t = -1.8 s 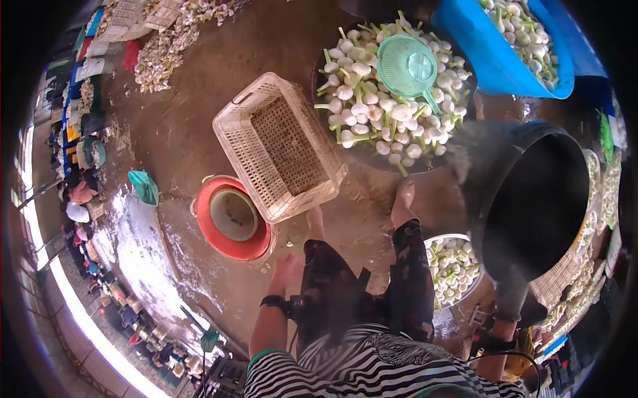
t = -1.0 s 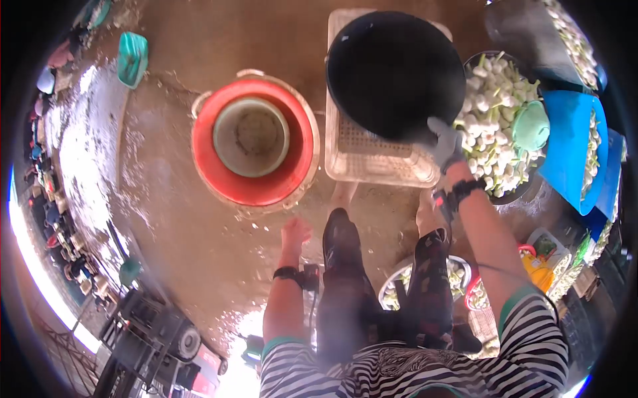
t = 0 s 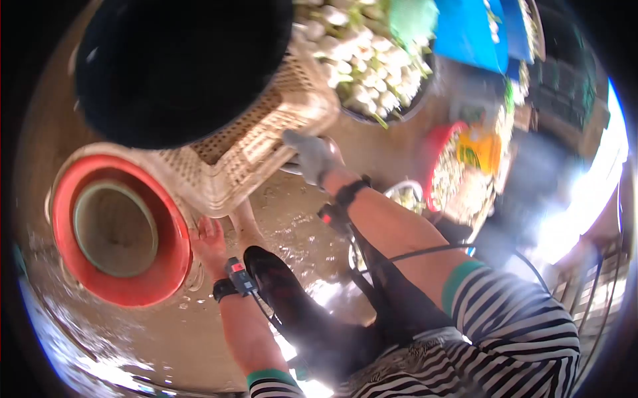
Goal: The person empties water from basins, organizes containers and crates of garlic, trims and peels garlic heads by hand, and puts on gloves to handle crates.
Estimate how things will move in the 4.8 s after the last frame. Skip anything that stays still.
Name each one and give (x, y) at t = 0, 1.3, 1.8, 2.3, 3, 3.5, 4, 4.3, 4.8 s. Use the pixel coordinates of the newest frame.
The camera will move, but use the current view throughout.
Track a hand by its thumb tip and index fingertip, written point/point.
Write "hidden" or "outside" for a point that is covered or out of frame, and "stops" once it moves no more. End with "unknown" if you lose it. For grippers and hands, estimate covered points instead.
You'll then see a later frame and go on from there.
beige perforated plastic crate: (234, 129) (463, 243) hidden hidden hidden hidden hidden hidden hidden
nested stack of basins with red basin: (122, 227) hidden hidden hidden hidden hidden hidden (540, 289) hidden
left hand: (188, 229)/(197, 221) (418, 292)/(409, 282) unknown
right hand: (289, 133)/(283, 140) (385, 344)/(382, 341) unknown

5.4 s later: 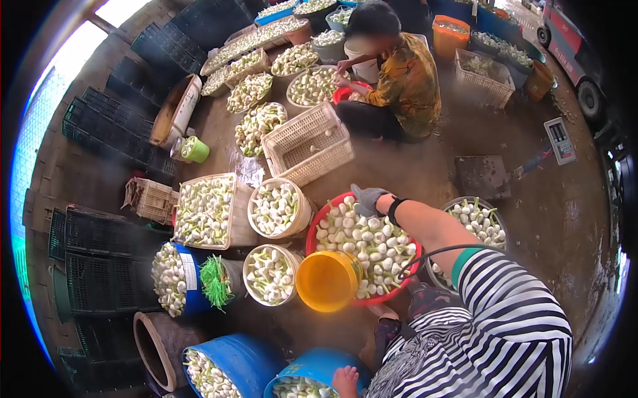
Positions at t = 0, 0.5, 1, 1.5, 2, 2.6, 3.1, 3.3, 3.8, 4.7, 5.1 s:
yellow bucket: (328, 281) (328, 281) (328, 281) (328, 281) (328, 281) (328, 281) (328, 281) (328, 281) (324, 283) (321, 306) (320, 320)
left hand: (354, 372)/(352, 366) (349, 377)/(352, 375) (345, 379)/(350, 376) (349, 372)/(352, 373) (360, 372)/(360, 370) (354, 368)/(352, 366) (361, 381)/(360, 379) (336, 380)/(338, 379) (325, 378)/(327, 377) (320, 340)/(310, 332) (326, 352)/(321, 344)
right hand: (357, 206)/(356, 187) (340, 198)/(339, 181) (335, 196)/(336, 187) (403, 252)/(400, 238) (380, 231)/(379, 218) (338, 191)/(340, 186) (372, 290)/(370, 286) (349, 286)/(351, 286) (346, 288)/(346, 286) (418, 282)/(419, 279) (459, 275)/(460, 272)

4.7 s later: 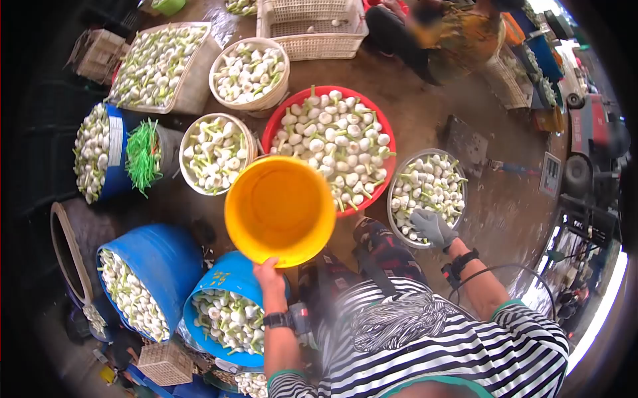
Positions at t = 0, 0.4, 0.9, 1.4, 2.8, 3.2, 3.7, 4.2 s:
yellow bucket: (280, 211) (279, 230) (283, 213) (280, 222) (347, 74) (332, 58) (298, 31) (289, 33)
left hand: (277, 259)/(263, 243) (286, 278)/(276, 264) (286, 263)/(273, 246) (298, 274)/(290, 271) (397, 105)/(387, 101) (371, 83)/(364, 82) (335, 47)/(328, 47) (339, 47)/(327, 46)
right hand: (414, 220)/(411, 216) (444, 228)/(444, 225) (447, 228)/(446, 234) (451, 227)/(452, 228) (471, 67)/(469, 73) (447, 39)/(442, 42) (415, 5)/(415, 6) (392, 2)/(395, 5)

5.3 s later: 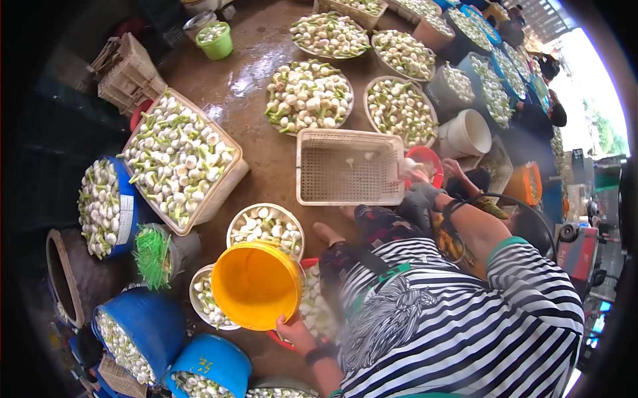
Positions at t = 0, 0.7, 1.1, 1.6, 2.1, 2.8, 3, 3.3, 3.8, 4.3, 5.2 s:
yellow bucket: (257, 285) (244, 277) (250, 268) (251, 284) (238, 305) (209, 253) (190, 198) (158, 139) (165, 143) stops
white bucket of garlic: (265, 230) (265, 230) (265, 230) (265, 230) (265, 230) (265, 230) (265, 230) (265, 230) (265, 230) (270, 239) (244, 229)
left hand: (283, 317)/(280, 306) (286, 305)/(280, 300) (295, 298)/(288, 291) (296, 309)/(290, 304) (269, 332)/(262, 321) (226, 297)/(213, 294) (187, 255)/(185, 253) (237, 280)/(242, 278) (267, 286)/(274, 283) (270, 282)/(269, 274) (266, 257)/(270, 247)
right hand: (412, 202)/(411, 200) (399, 222)/(399, 223) (395, 203)/(396, 202) (397, 204)/(399, 204) (363, 191)/(366, 193) (204, 224)/(207, 229) (215, 185)/(209, 180) (168, 131)/(171, 135) (235, 190)/(235, 192) (249, 208)/(252, 210) (203, 212)/(208, 210)

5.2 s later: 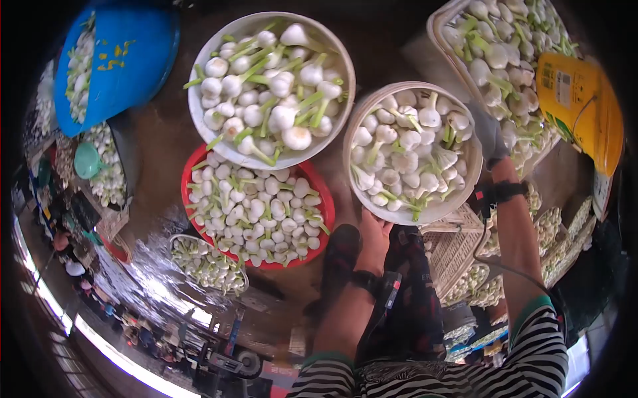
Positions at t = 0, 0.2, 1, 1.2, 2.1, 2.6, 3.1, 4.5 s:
white bucket of garlic: (271, 91) (271, 91) (273, 90) (273, 87) (256, 85) (258, 86) (257, 71) (257, 71)
left hand: (366, 200)/(376, 196) (346, 205)/(352, 202) (258, 158)/(254, 150) (252, 156)/(250, 151) (215, 138)/(215, 130) (379, 203)/(365, 183) (367, 204)/(365, 187) (326, 151)/(326, 148)
right hand: (474, 105)/(466, 105) (479, 117)/(476, 113) (274, 17)/(289, 20) (281, 11)/(292, 16) (282, 9)/(291, 20) (282, 10)/(286, 23) (479, 165)/(483, 152) (469, 170)/(467, 166)

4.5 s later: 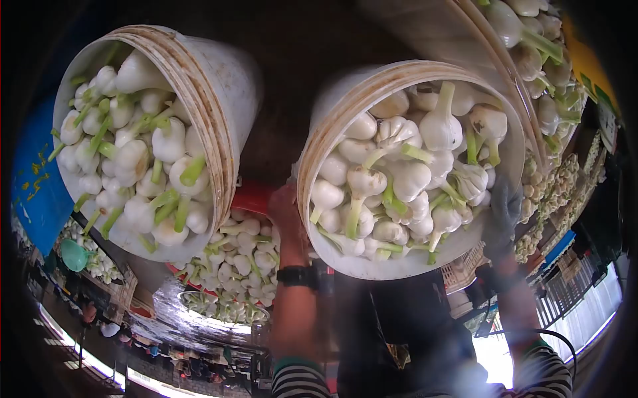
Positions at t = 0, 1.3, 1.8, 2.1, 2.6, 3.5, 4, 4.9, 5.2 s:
white bucket of garlic: (409, 169) (420, 157) (407, 152) stops
scrap of white garlic peel: hidden hidden (307, 285) (350, 276) (345, 276) (465, 301) hidden hidden hidden
left hand: (292, 189)/(291, 183) (279, 192)/(287, 179) (293, 283)/(287, 267) (336, 273)/(328, 259) (337, 274)/(330, 263) (458, 299)/(457, 292) (512, 312)/(500, 305) (468, 351)/(450, 335) (446, 382)/(430, 367)
right hand: (501, 184)/(496, 175) (509, 200)/(542, 165) (420, 187)/(436, 122) (420, 191)/(420, 138) (341, 226)/(351, 172) (492, 290)/(487, 278) (502, 318)/(506, 306) (468, 326)/(461, 323) (492, 326)/(487, 323)

